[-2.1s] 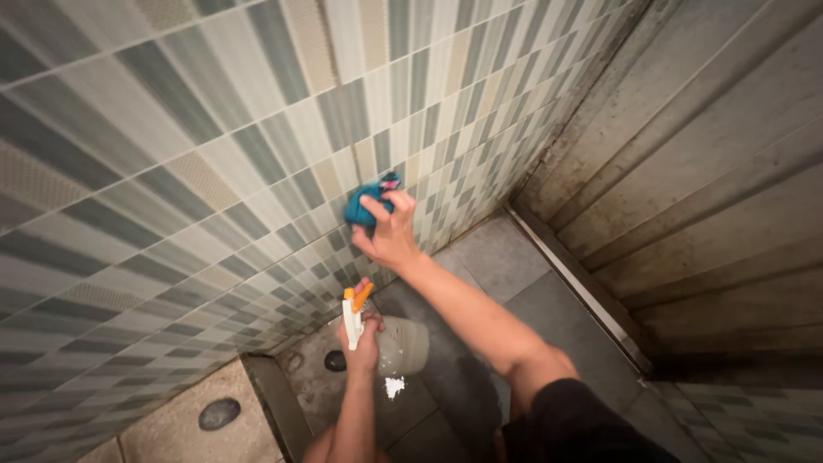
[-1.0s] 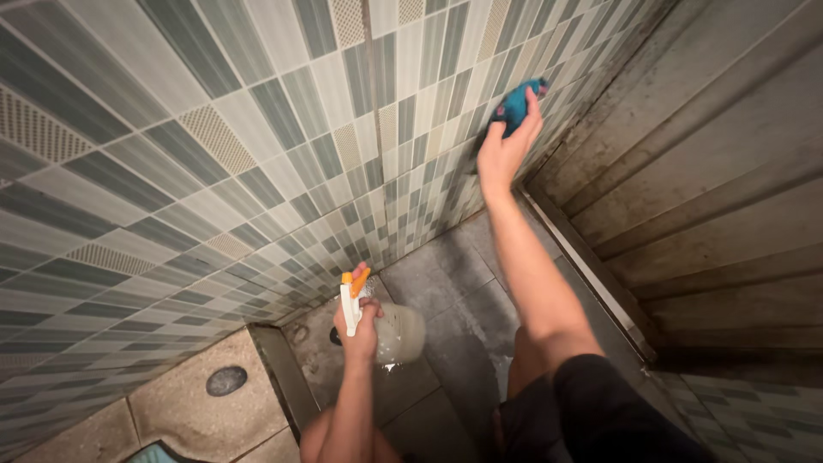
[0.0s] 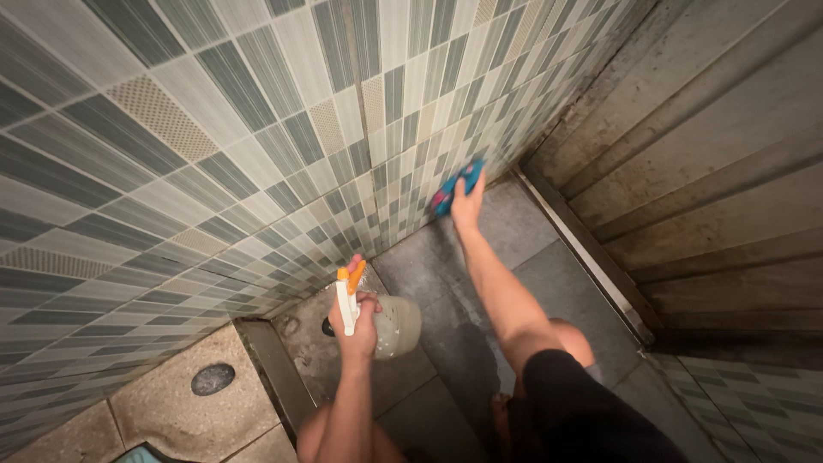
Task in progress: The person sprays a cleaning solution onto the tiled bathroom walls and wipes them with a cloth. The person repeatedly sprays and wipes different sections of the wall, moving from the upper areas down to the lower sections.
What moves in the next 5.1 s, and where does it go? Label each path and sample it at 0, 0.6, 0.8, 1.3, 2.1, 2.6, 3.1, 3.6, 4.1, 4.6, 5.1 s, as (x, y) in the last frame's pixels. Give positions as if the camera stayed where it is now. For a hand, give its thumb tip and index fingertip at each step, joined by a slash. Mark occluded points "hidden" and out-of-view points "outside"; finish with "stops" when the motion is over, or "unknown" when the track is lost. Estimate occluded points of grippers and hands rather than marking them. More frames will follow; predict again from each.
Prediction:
blue cloth with pink pattern: (457, 185) (463, 152) (389, 206) (388, 154) (444, 211) (388, 253) (465, 148) (384, 214) (396, 194) (433, 201) (462, 131)
right hand: (461, 175)/(482, 158) (464, 148)/(490, 133) (379, 220)/(400, 197) (383, 178)/(397, 152) (453, 195)/(450, 185) (395, 238)/(391, 234) (470, 141)/(485, 122) (374, 234)/(361, 218) (395, 210)/(391, 192) (445, 190)/(441, 182) (456, 126)/(489, 110)

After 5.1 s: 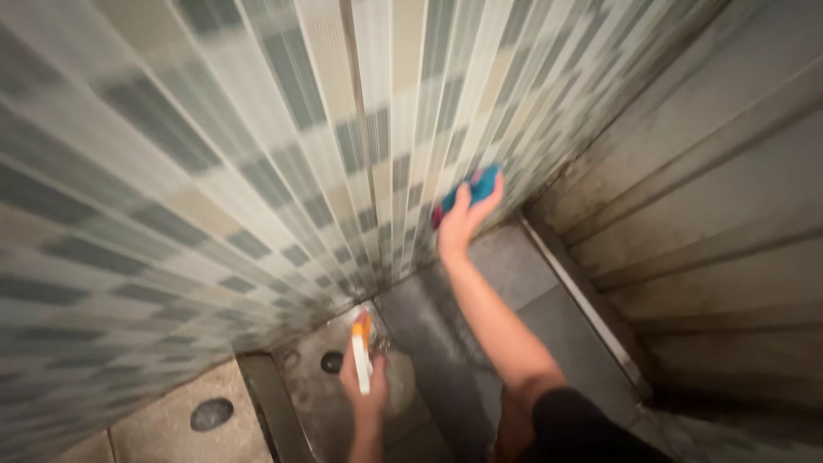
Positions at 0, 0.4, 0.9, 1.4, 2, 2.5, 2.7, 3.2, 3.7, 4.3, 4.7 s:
blue cloth with pink pattern: (469, 193) (391, 211) (400, 137) hidden outside outside (485, 26) outside hidden hidden hidden
spray bottle with white and orange trigger: (386, 370) (416, 397) outside hidden hidden hidden hidden hidden hidden hidden hidden
left hand: (377, 354)/(358, 317) (401, 385)/(371, 336) (330, 460)/(233, 313) unknown
right hand: (464, 190)/(495, 175) (404, 196)/(391, 193) (415, 109)/(424, 104) unknown

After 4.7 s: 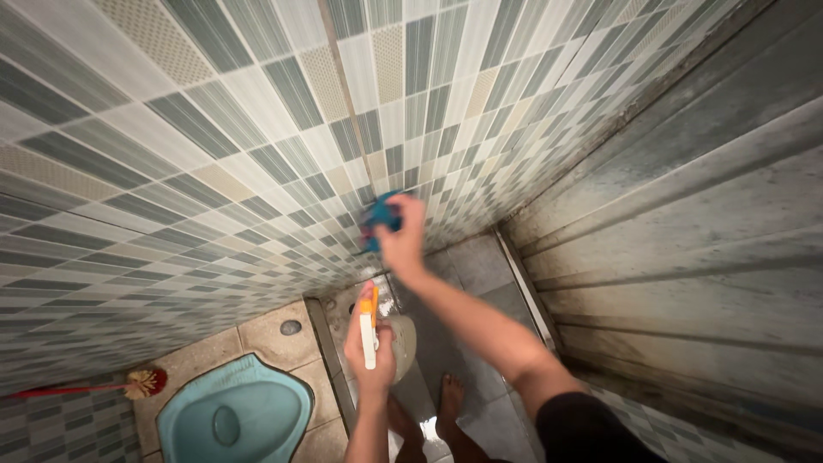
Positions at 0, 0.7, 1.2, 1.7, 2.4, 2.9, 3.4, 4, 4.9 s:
blue cloth with pink pattern: (381, 217) (397, 190) (514, 149) (472, 169) (412, 211) (589, 147) (606, 110) (426, 194) (568, 49)
spray bottle with white and orange trigger: (392, 338) (407, 352) (406, 366) (407, 377) (413, 378) (411, 386) (411, 383) (402, 383) (401, 387)
left hand: (382, 327)/(368, 289) (396, 334)/(382, 293) (389, 339)/(373, 294) (393, 349)/(377, 296) (403, 345)/(395, 287) (401, 350)/(398, 289) (400, 351)/(397, 288) (391, 349)/(393, 286) (390, 352)/(388, 289)
right hand: (383, 222)/(394, 199) (394, 207)/(402, 182) (512, 146)/(545, 123) (465, 185)/(479, 159) (405, 229)/(411, 205) (602, 141)/(638, 127) (625, 108)/(668, 84) (385, 229)/(421, 202) (522, 76)/(559, 51)

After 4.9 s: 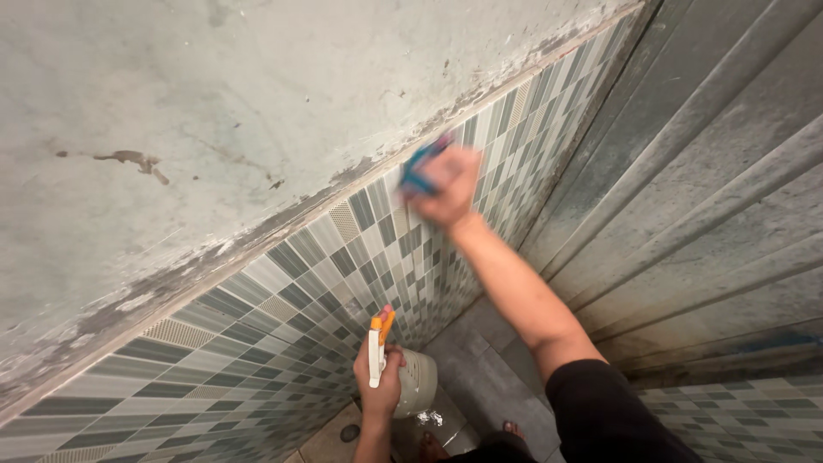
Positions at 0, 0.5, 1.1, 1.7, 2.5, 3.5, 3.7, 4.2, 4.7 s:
blue cloth with pink pattern: (422, 168) (388, 203) (477, 182) (486, 204) (505, 184) (436, 274) (401, 306) (446, 271) (419, 248)
spray bottle with white and orange trigger: (405, 373) (410, 372) (419, 368) (426, 365) (398, 394) (405, 380) (402, 380) (391, 393) (373, 417)
left hand: (393, 353)/(383, 312) (398, 351)/(381, 311) (402, 353)/(381, 319) (409, 349)/(385, 315) (386, 377)/(369, 343) (392, 367)/(377, 339) (391, 367)/(375, 338) (380, 381)/(364, 351) (360, 399)/(337, 367)
right hand: (407, 183)/(418, 170) (371, 220)/(382, 200) (479, 176)/(503, 165) (489, 200)/(508, 181) (498, 188)/(511, 173) (444, 263)/(454, 257) (411, 287)/(406, 285) (452, 257)/(455, 249) (429, 239)/(421, 232)

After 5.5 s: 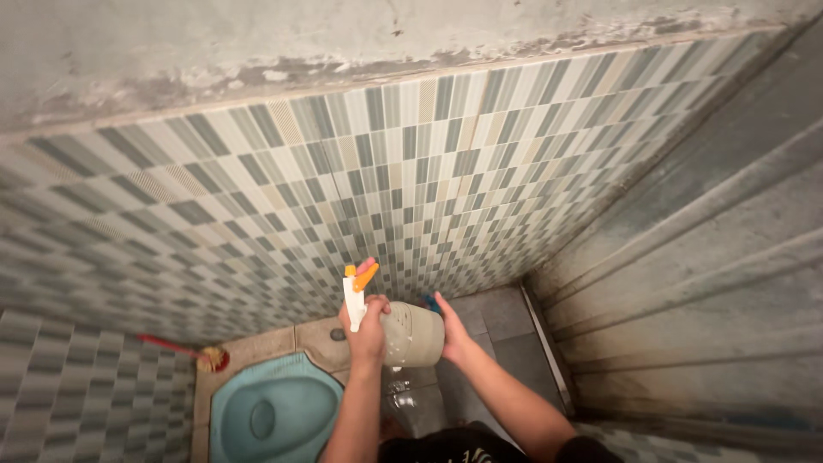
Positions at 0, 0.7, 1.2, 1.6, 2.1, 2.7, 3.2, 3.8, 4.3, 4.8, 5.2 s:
blue cloth with pink pattern: (431, 304) (447, 324) (481, 281) (484, 299) (474, 294) (469, 292) (459, 290) stops
spray bottle with white and orange trigger: (397, 328) (380, 356) (379, 330) (380, 332) (383, 365) (379, 381) (377, 392) (379, 380) (382, 370) (386, 397) (387, 368)
left hand: (378, 301)/(366, 264) (349, 322)/(334, 300) (363, 302)/(348, 268) (369, 295)/(365, 285) (375, 321)/(374, 301) (376, 328)/(371, 312) (374, 343)/(373, 331) (372, 336)/(373, 321) (370, 325)/(369, 315) (372, 352)/(373, 346) (378, 323)/(376, 316)
right hand: (438, 294)/(418, 307) (450, 296)/(446, 300) (502, 252)/(480, 257) (502, 268)/(483, 275) (491, 261)/(472, 270) (487, 260)/(466, 268) (474, 258)/(455, 266) (471, 257)/(455, 266) (467, 257)/(453, 268) stops

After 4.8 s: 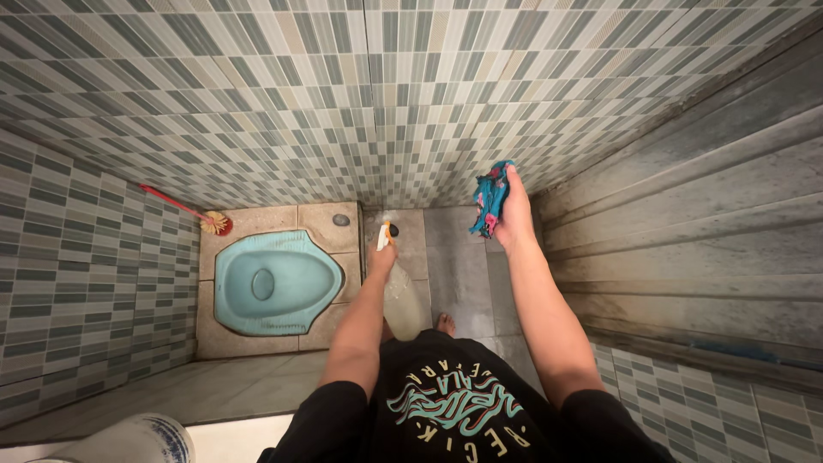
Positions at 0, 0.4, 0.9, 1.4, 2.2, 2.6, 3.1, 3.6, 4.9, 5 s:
blue cloth with pink pattern: (491, 199) (492, 201) (489, 198) (489, 195) (450, 197) (495, 150) (581, 63) outside (380, 50) (372, 42)
spray bottle with white and orange trigger: (400, 289) (405, 264) (415, 232) (420, 230) (450, 224) (445, 227) (370, 208) (333, 196) (346, 199) (344, 198)
left hand: (392, 247)/(393, 241) (402, 221)/(401, 213) (404, 193)/(404, 169) (408, 195)/(411, 164) (441, 194)/(434, 151) (445, 194)/(450, 158) (358, 183)/(356, 142) (312, 169)/(304, 130) (334, 175)/(334, 136) (331, 177)/(330, 136)
right hand: (512, 167)/(493, 175) (514, 170)/(494, 179) (511, 165)/(493, 174) (509, 163)/(492, 172) (457, 196)/(428, 201) (453, 201)/(431, 209) (577, 67)/(622, 52) outside (370, 73)/(350, 50) (376, 58)/(358, 39)

